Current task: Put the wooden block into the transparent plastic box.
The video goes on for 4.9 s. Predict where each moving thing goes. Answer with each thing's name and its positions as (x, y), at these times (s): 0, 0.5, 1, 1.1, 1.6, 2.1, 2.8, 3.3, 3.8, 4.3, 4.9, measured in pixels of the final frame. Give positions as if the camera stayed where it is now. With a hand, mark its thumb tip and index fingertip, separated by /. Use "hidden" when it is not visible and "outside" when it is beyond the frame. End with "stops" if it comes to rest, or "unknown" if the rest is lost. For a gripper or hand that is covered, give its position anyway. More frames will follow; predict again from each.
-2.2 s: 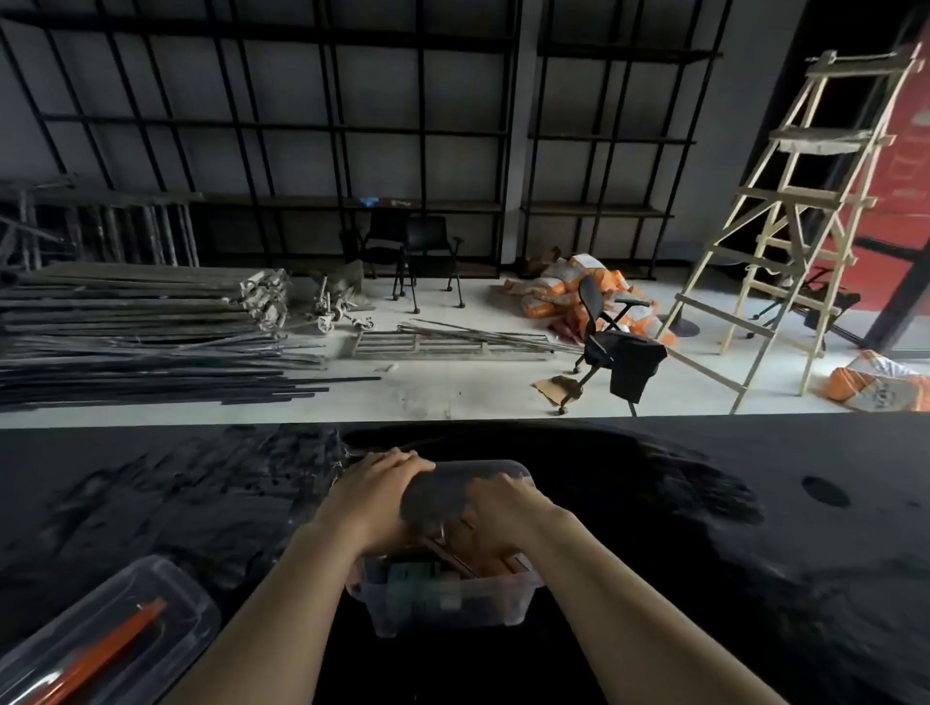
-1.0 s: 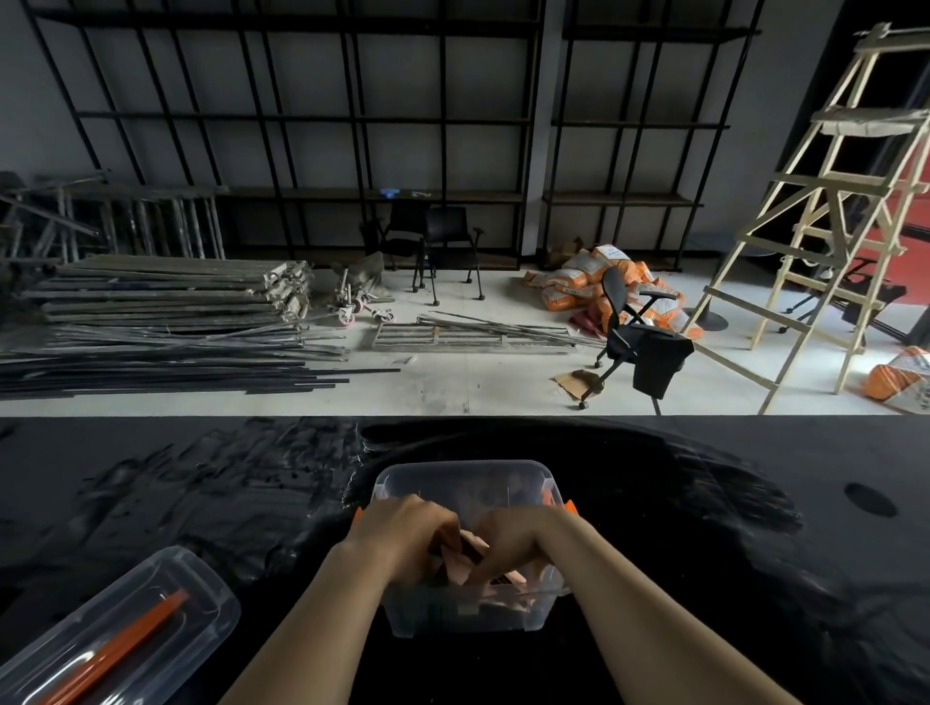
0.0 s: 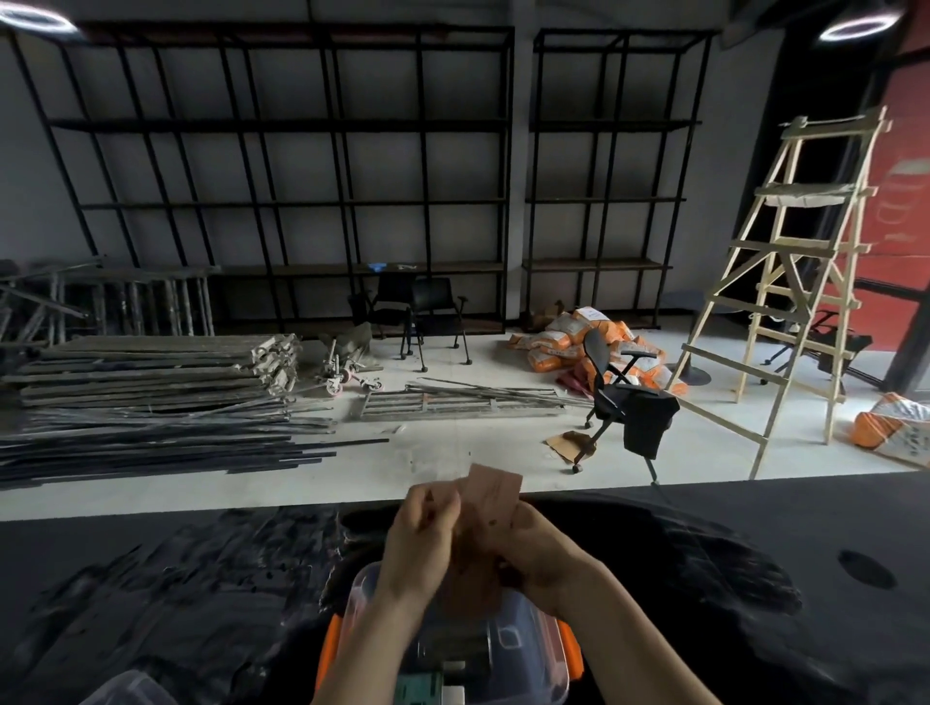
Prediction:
flat tan wooden block: (481, 526) (432, 498) (421, 476) (427, 484) (448, 496) (431, 487) (510, 528) (503, 568) (483, 599) (481, 622) (492, 639)
shiny cylindrical metal ring: (453, 647) (453, 647) (453, 647) (453, 647) (453, 647) (453, 647) (475, 642) (440, 634) (403, 644) (407, 620) (407, 620)
left hand: (454, 495)/(456, 501) (426, 472)/(406, 437) (409, 457)/(386, 446) (418, 467)/(388, 462) (436, 487)/(427, 482) (421, 469)/(430, 480) (475, 613)/(495, 604) (456, 642)/(425, 627) (407, 617)/(396, 620) (466, 600)/(440, 555) (464, 630)/(456, 611)
right hand: (462, 546)/(450, 526) (446, 521)/(445, 525) (470, 461)/(445, 482) (457, 465)/(447, 474) (460, 443)/(472, 464) (442, 487)/(441, 508) (519, 496)/(515, 503) (507, 536)/(511, 530) (480, 563)/(484, 548) (472, 576)/(498, 560) (570, 561)/(576, 547)

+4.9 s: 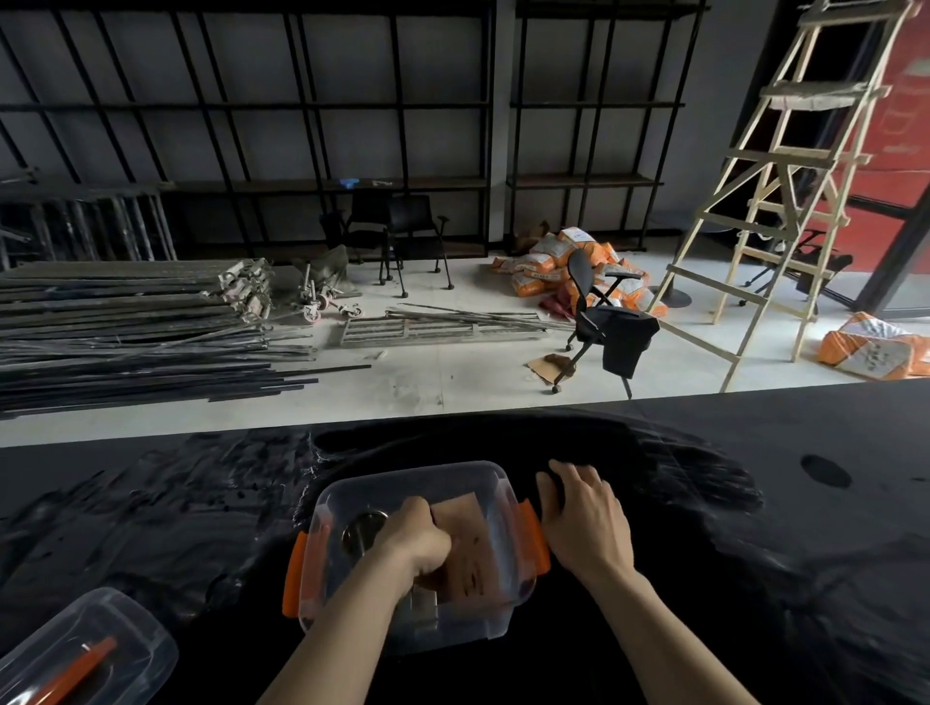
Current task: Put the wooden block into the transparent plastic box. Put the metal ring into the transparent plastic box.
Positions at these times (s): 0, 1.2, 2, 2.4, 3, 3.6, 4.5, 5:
flat tan wooden block: (464, 547) (476, 572) (470, 568) (453, 582) stops
green bottle with white cap: (411, 608) (411, 608) (411, 608) (411, 608) (400, 601) (390, 596) (367, 601) (364, 602)
left hand: (437, 539)/(430, 522) (510, 579)/(453, 537) (433, 579)/(452, 559) (427, 536)/(439, 514) (415, 586)/(424, 589) (402, 576)/(414, 562) (302, 522)/(301, 495) (234, 524)/(236, 505)
right hand: (543, 472)/(551, 459) (546, 561)/(571, 511) (547, 560)/(572, 511) (550, 527)/(559, 508) (467, 580)/(443, 579) (464, 573)/(439, 574) (377, 562)/(366, 571) (378, 496)/(377, 501)

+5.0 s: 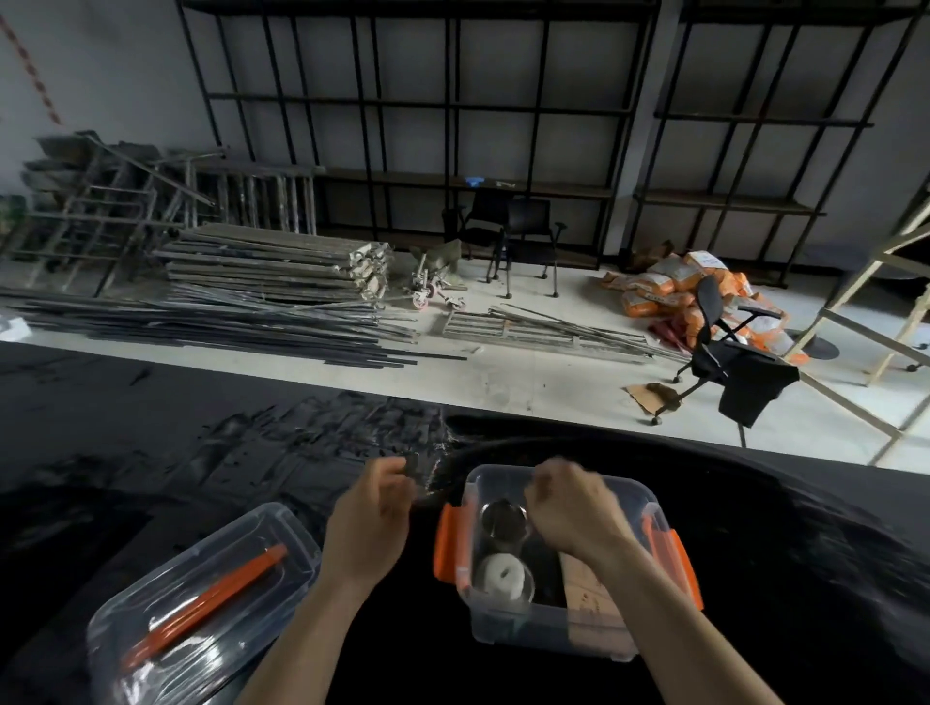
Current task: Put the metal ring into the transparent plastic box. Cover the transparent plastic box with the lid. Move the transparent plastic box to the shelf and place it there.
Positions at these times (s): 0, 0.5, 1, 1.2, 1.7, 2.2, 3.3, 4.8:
transparent plastic box with orange latches: (564, 561) (564, 561) (564, 561) (564, 561) (564, 561) (564, 561) (565, 577) outside
clear lid with orange handle: (206, 605) (234, 602) (252, 552) (317, 446) (538, 452) (552, 524) (554, 526) outside
left hand: (406, 479)/(406, 463) (129, 611)/(76, 627) (119, 547)/(100, 564) (197, 436)/(191, 433) (466, 426)/(448, 418) (489, 500)/(473, 486) (490, 507)/(485, 502) outside
right hand: (534, 487)/(527, 492) (286, 545)/(310, 505) (302, 500)/(313, 496) (381, 412)/(397, 407) (638, 437)/(646, 452) (663, 521)/(667, 538) (666, 534)/(665, 556) outside

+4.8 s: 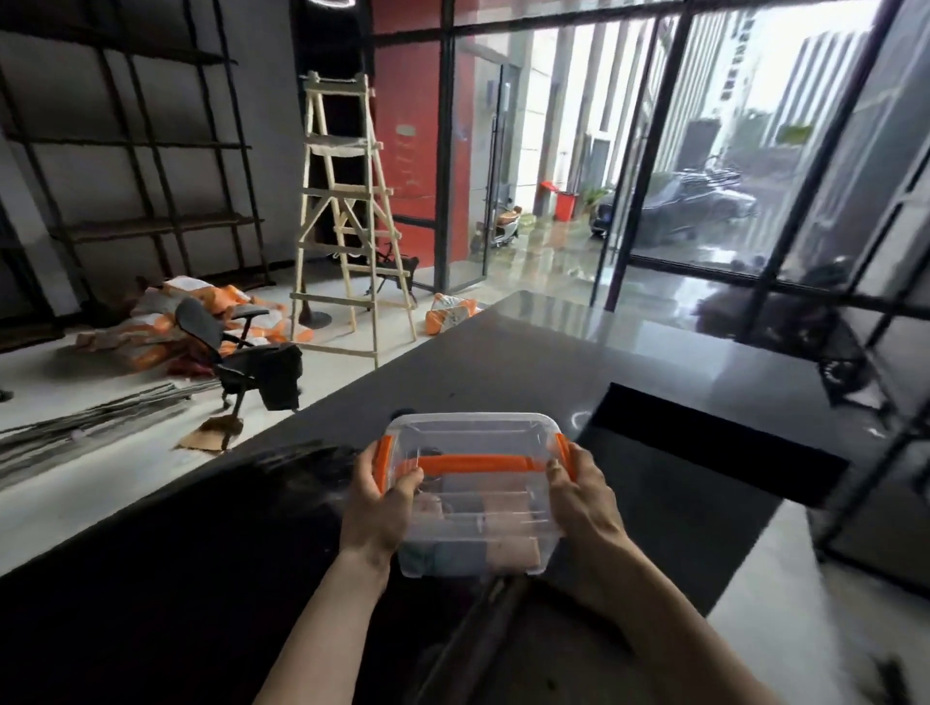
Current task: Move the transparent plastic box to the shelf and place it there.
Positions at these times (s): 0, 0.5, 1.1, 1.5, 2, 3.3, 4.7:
transparent plastic box with orange latches: (472, 506) outside outside outside outside (855, 328) outside
clear lid with orange handle: (472, 465) (869, 655) outside outside outside (854, 320) outside
left hand: (416, 469)/(390, 441) (803, 626)/(738, 558) outside outside outside/(929, 467) (841, 312)/(820, 310) outside
right hand: (555, 454)/(558, 441) outside outside outside outside (887, 319)/(888, 320) outside

